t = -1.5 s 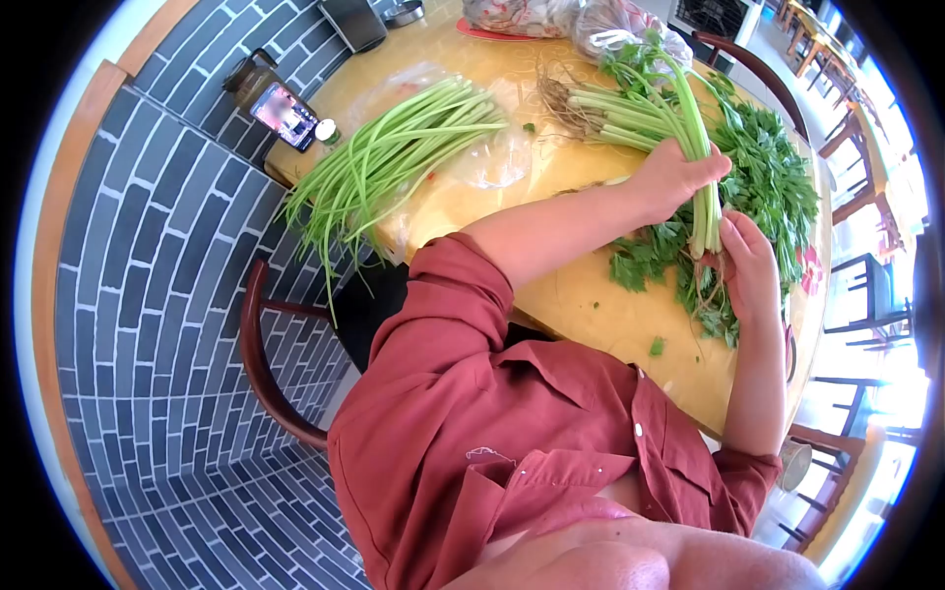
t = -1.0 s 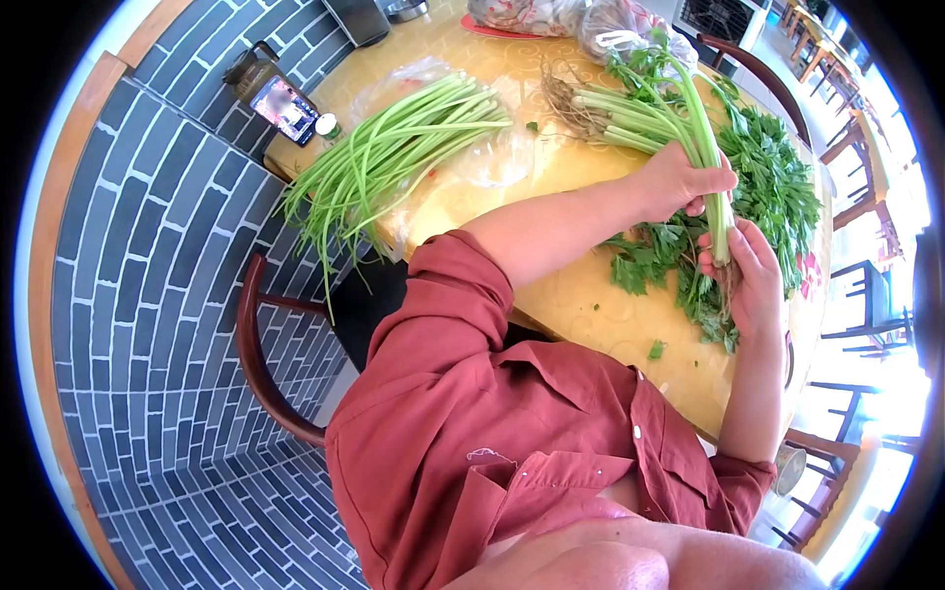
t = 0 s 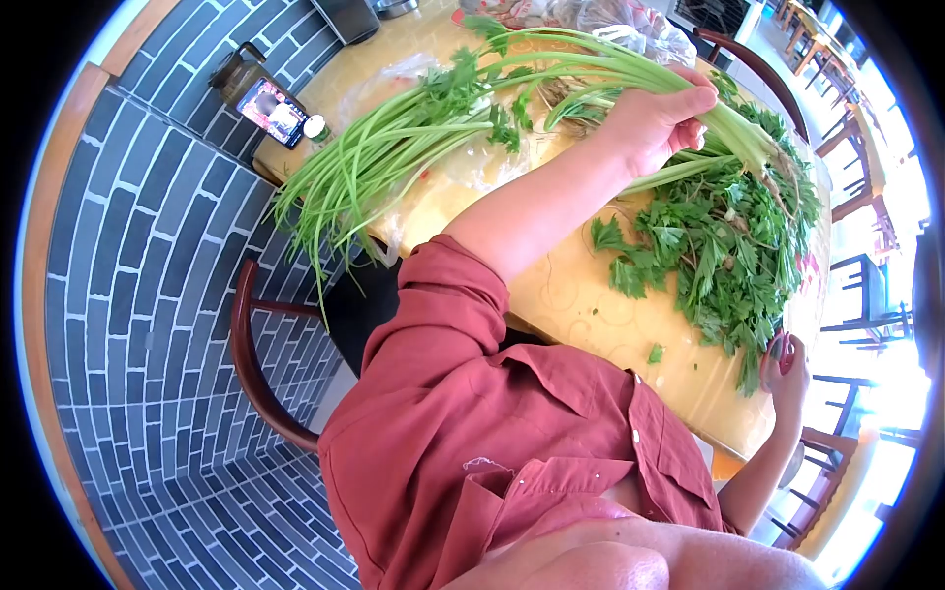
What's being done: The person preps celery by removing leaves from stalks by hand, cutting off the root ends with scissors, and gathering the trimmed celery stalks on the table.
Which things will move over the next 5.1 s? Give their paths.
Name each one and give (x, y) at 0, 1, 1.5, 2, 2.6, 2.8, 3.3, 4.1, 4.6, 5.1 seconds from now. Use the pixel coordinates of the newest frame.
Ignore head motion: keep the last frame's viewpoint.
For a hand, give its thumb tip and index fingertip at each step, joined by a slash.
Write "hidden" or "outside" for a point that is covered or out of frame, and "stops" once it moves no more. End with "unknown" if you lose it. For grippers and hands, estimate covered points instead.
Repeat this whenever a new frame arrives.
bunch of celery stalks: (642, 74) (691, 146) (680, 154) (675, 161) (667, 128) (648, 80) (800, 17) (907, 243) (909, 271) (888, 181)
red-handled scissors: (778, 351) (769, 304) (762, 297) (752, 290) (745, 307) (787, 345) (776, 353) (769, 362) stops
left hand: (708, 94)/(702, 88) (733, 164)/(730, 155) (732, 185)/(728, 180) (735, 199)/(728, 190) (726, 164)/(722, 166) (699, 99)/(701, 110) (798, 21)/(829, 44) (886, 262)/(909, 247) unknown
right hand: (779, 363)/(790, 338) (750, 281)/(728, 262) (754, 264)/(729, 268) (748, 259)/(727, 268) (749, 287)/(722, 284) (775, 349)/(774, 331) (774, 369)/(789, 357) (708, 166)/(714, 112) (658, 159)/(656, 142) (759, 213)/(754, 191)

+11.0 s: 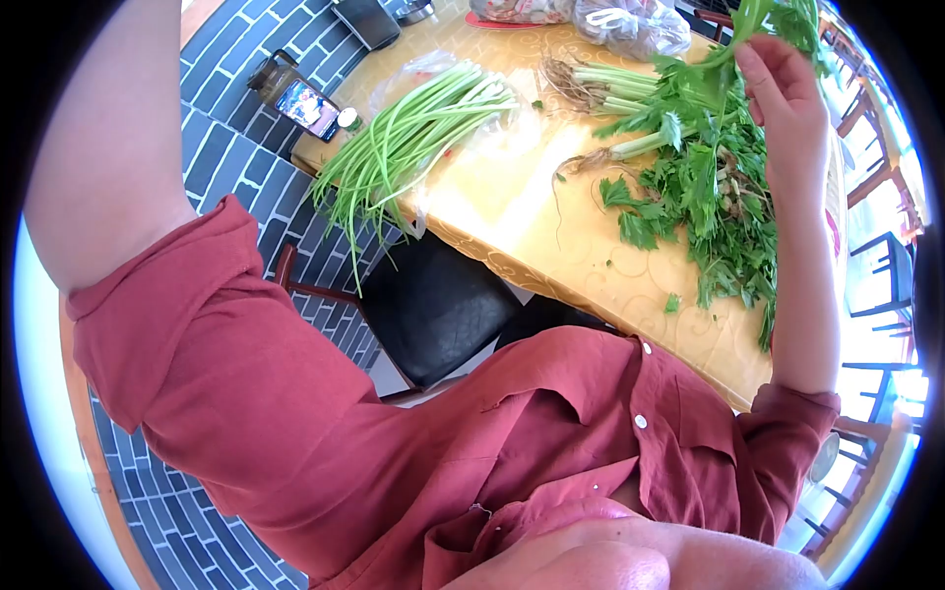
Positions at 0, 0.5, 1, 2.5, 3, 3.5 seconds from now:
bunch of celery stalks: hidden hidden (748, 60) hidden hidden (783, 75)

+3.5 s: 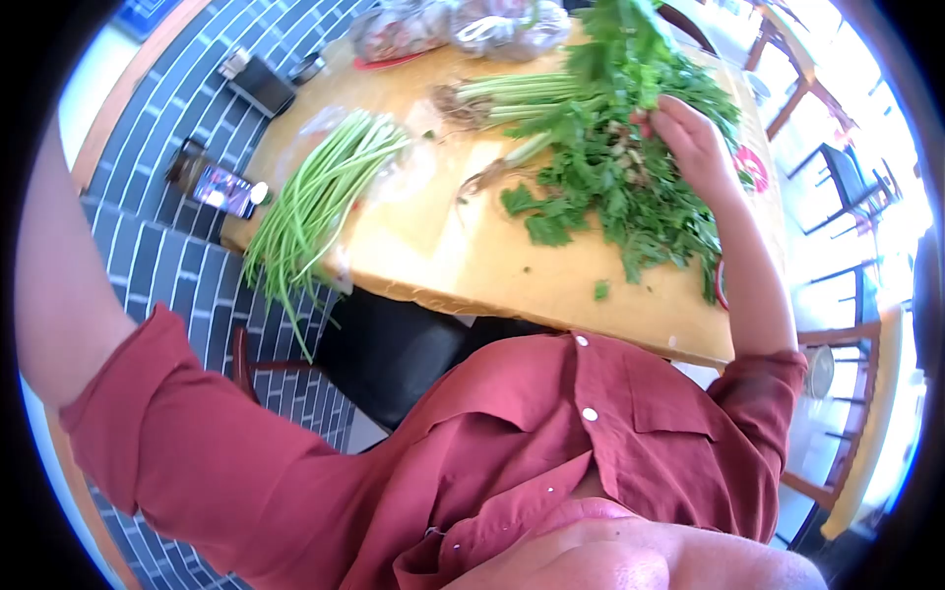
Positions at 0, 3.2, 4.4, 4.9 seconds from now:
bunch of celery stalks: (620, 29) outside outside outside
right hand: (652, 115)/(641, 117) outside (602, 21)/(577, 13) (608, 2)/outside

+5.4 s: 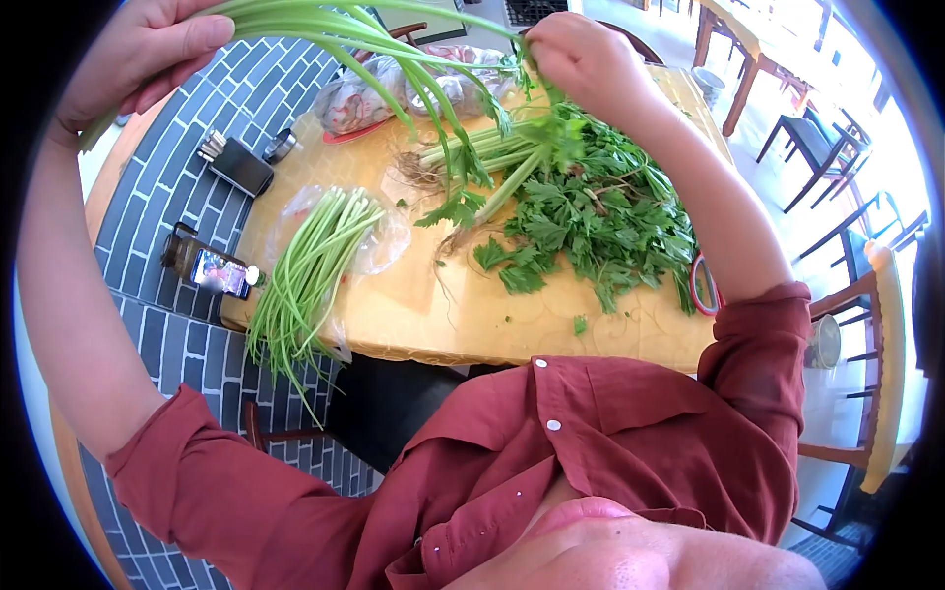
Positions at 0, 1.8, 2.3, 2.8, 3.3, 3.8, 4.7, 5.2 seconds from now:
bunch of celery stalks: (332, 21) hidden hidden (441, 87) (422, 50) (351, 5) (393, 54) (427, 97)

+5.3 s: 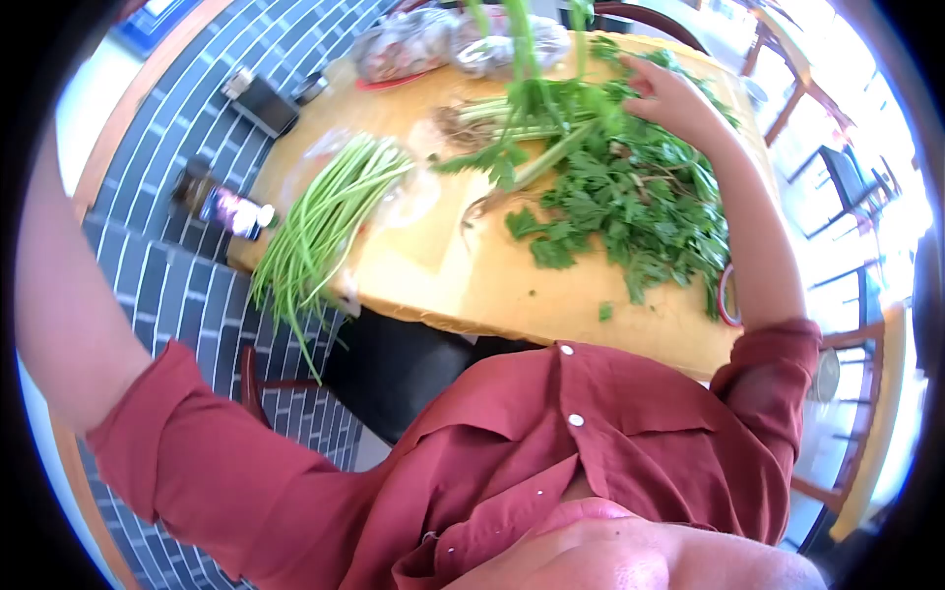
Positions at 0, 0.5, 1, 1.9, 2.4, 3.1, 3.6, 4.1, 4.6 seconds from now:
bunch of celery stalks: (520, 29) (496, 4) (518, 1) (511, 14) (506, 22) (519, 16) (516, 24) (514, 31) (511, 38)
right hand: (629, 91)/(623, 65) (592, 56)/(578, 50) (640, 43)/(621, 39) unknown

